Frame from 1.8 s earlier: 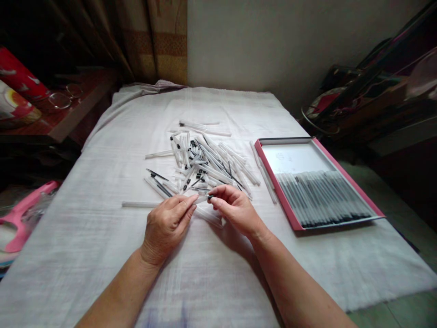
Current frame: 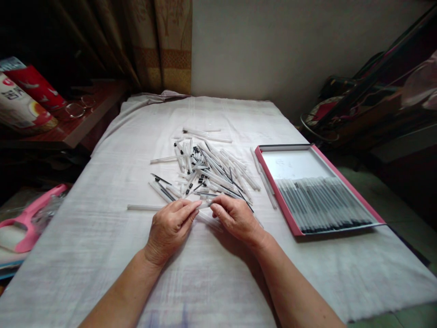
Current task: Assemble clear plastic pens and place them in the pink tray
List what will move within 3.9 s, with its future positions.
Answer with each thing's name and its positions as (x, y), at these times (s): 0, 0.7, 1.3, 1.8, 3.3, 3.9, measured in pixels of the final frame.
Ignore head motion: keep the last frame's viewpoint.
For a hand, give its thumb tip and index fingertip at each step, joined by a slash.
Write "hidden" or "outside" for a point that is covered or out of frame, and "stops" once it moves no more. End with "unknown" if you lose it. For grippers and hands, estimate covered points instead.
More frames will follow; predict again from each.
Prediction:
clear plastic pen: (201, 204) (201, 204) (201, 205) (199, 194) (192, 196) (193, 205)
left hand: (196, 212)/(202, 203) (197, 212)/(203, 203) (196, 213)/(202, 203) (191, 207)/(194, 197) (193, 204)/(194, 197) (201, 208)/(202, 204)
right hand: (212, 206)/(210, 209) (213, 208)/(210, 204) (212, 209)/(211, 208) (218, 198)/(218, 201) (225, 199)/(227, 198) (203, 211)/(201, 207)

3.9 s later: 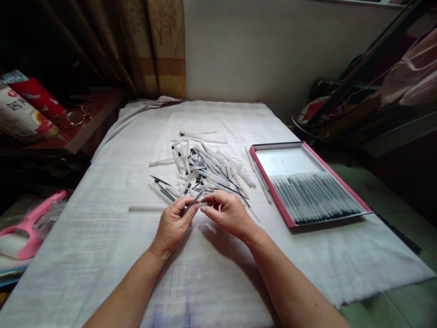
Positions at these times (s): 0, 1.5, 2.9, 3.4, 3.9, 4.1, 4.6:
clear plastic pen: (192, 203) (201, 204) (276, 182) (300, 190) hidden hidden hidden
left hand: (199, 206)/(200, 202) (196, 211)/(201, 205) (197, 207)/(200, 206) (195, 206)/(197, 207) (189, 197)/(190, 188) (166, 184)/(183, 184) (186, 197)/(191, 191)
right hand: (202, 208)/(199, 204) (209, 201)/(206, 200) (280, 161)/(278, 157) (292, 180)/(295, 176) (256, 175)/(253, 175) (240, 181)/(240, 182) (229, 185)/(224, 184)

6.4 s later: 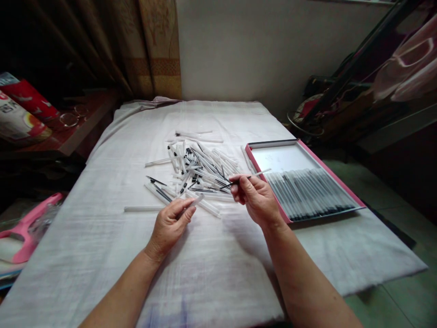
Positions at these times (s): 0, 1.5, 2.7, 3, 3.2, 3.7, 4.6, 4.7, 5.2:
clear plastic pen: (193, 203) (169, 189) (196, 203) stops
left hand: (194, 209)/(197, 202) (170, 194)/(170, 187) (193, 211)/(197, 201) stops
right hand: (240, 177)/(229, 181) (184, 184)/(186, 183) (207, 200)/(202, 201) (206, 198)/(212, 215) (207, 200)/(207, 208) (208, 201)/(209, 206) (209, 204)/(207, 203) stops

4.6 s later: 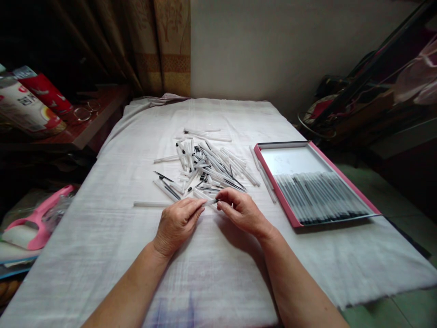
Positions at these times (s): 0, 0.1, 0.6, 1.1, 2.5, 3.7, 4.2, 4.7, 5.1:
clear plastic pen: (206, 204) (206, 203) (205, 203) (204, 202) (190, 185) (211, 202) (210, 201) (211, 196) (295, 180)
left hand: (203, 210)/(208, 201) (203, 210)/(208, 201) (203, 210)/(208, 201) (202, 208)/(206, 201) (193, 195)/(193, 190) (205, 211)/(211, 203) (202, 209)/(209, 201) (205, 206)/(208, 198) (204, 207)/(208, 196)
right hand: (218, 203)/(216, 201) (218, 201)/(217, 204) (218, 204)/(216, 201) (217, 202)/(216, 203) (214, 177)/(212, 177) (225, 195)/(222, 197) (220, 193)/(217, 195) (218, 188)/(217, 192) (302, 155)/(298, 151)

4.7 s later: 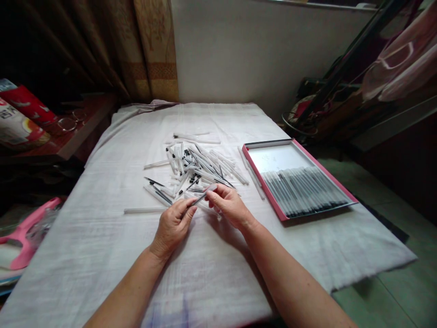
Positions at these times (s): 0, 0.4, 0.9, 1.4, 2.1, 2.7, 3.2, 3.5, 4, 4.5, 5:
clear plastic pen: (201, 198) (278, 176) (296, 182) hidden hidden hidden hidden hidden hidden hidden hidden
clear plastic pen: hidden hidden hidden hidden (238, 177) (195, 196) (186, 194) (186, 194) (191, 193) (194, 191) (179, 185)
left hand: (195, 208)/(199, 200) (195, 209)/(199, 198) (196, 209)/(200, 202) (194, 208)/(199, 201) (195, 210)/(201, 203) (188, 204)/(191, 196) (185, 202)/(187, 195) (184, 202)/(187, 194) (186, 202)/(188, 196) (184, 202)/(188, 195) (176, 198)/(179, 193)
right hand: (206, 189)/(206, 194) (281, 153)/(279, 149) (289, 172)/(286, 166) (266, 162)/(260, 160) (243, 180)/(241, 179) (207, 190)/(202, 189) (223, 169)/(223, 165) (224, 169)/(223, 165) (223, 166)/(226, 167) (220, 170)/(222, 172) (205, 183)/(196, 172)

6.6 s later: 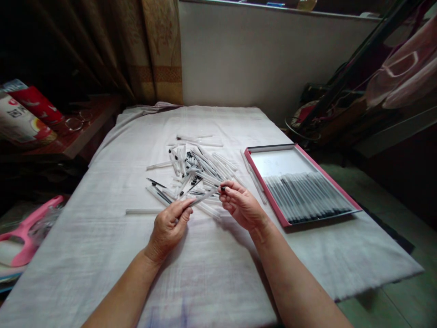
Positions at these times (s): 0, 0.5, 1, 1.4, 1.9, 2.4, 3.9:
right hand: (224, 189)/(222, 185) (225, 187)/(221, 183) (227, 183)/(224, 181) (222, 184)/(221, 184) (218, 187)/(217, 186) (216, 188)/(214, 186) (219, 193)/(219, 202)

